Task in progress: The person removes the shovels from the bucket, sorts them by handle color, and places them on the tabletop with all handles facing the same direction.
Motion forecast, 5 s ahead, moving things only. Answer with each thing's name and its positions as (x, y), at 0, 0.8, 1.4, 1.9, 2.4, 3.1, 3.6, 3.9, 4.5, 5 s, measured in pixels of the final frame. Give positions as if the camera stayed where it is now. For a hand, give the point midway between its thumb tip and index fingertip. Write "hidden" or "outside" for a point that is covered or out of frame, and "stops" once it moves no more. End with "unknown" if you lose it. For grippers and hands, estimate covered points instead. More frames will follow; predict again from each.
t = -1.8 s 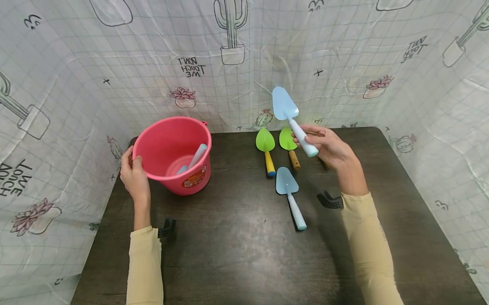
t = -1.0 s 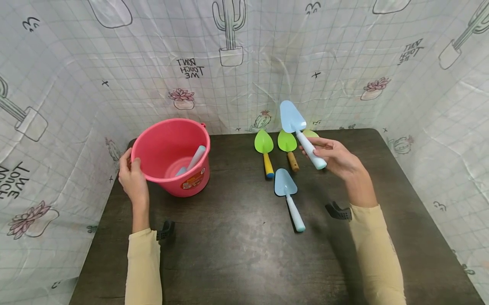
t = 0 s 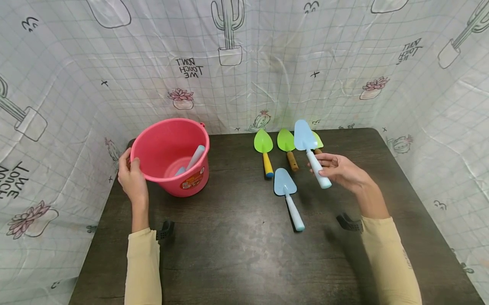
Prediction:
light blue shovel with pale handle: (310, 153) (317, 175) (319, 186) (320, 191) (322, 195) (321, 201) (321, 203) stops
right hand: (323, 166) (329, 182) (332, 192) (332, 197) (335, 201) (334, 206) (334, 207) (334, 207) (330, 209) (338, 183)

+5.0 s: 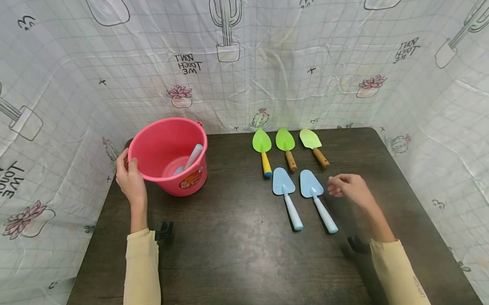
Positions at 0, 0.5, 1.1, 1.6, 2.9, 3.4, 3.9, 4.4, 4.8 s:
right hand: (336, 181) (323, 166) (311, 159) (292, 151) (235, 133) (217, 129) (201, 132) (188, 138) (178, 144)

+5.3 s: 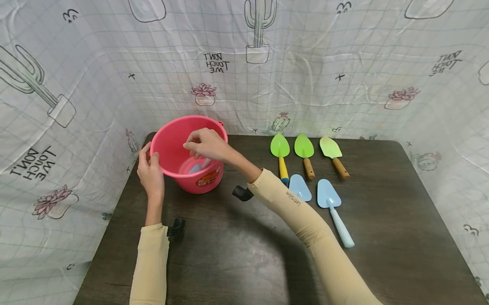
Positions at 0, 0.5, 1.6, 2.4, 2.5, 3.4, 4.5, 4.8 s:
right hand: (194, 148) (193, 149) (193, 151) (194, 151) (195, 151) (201, 157) (207, 166) (205, 166)

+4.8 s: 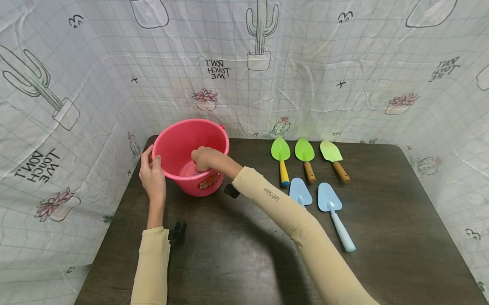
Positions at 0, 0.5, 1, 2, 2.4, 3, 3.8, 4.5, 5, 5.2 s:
light blue shovel with pale handle: hidden (199, 170) (200, 169) (194, 172) (193, 171) (191, 168) (191, 160) (192, 151) (195, 145) (195, 144)
right hand: (207, 170) (208, 170) (206, 170) (204, 173) (203, 173) (199, 166) (200, 154) (204, 143) (209, 136) (211, 134)

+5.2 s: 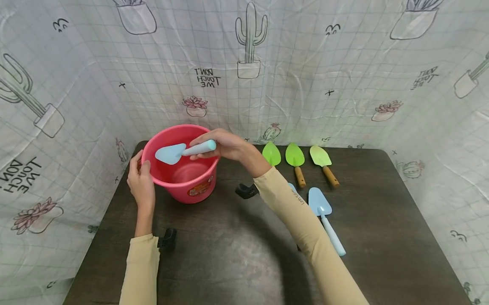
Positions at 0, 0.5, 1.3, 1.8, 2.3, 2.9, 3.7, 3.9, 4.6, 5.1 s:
light blue shovel with pale handle: (186, 152) (191, 152) (210, 152) (229, 149) (244, 154) (267, 149) (296, 145) (304, 145) (318, 153) (328, 161)
right hand: (202, 142) (210, 143) (233, 147) (253, 148) (270, 152) (294, 147) (324, 147) (328, 149) (341, 155) (348, 166)

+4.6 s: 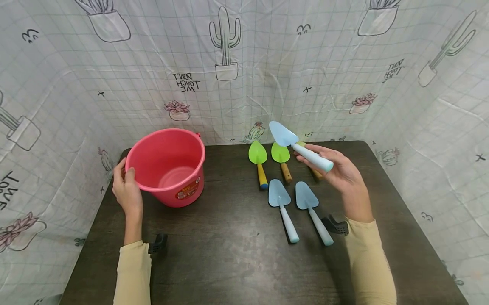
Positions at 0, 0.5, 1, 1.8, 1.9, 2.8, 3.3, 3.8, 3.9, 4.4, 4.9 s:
light blue shovel with pale handle: (298, 148) (309, 156) (316, 163) (326, 173) (329, 175) (346, 187) (345, 192) (346, 196) stops
right hand: (320, 149) (328, 159) (335, 166) (342, 177) (345, 178) (362, 192) (361, 197) (362, 201) (362, 201) (360, 204) (359, 207)

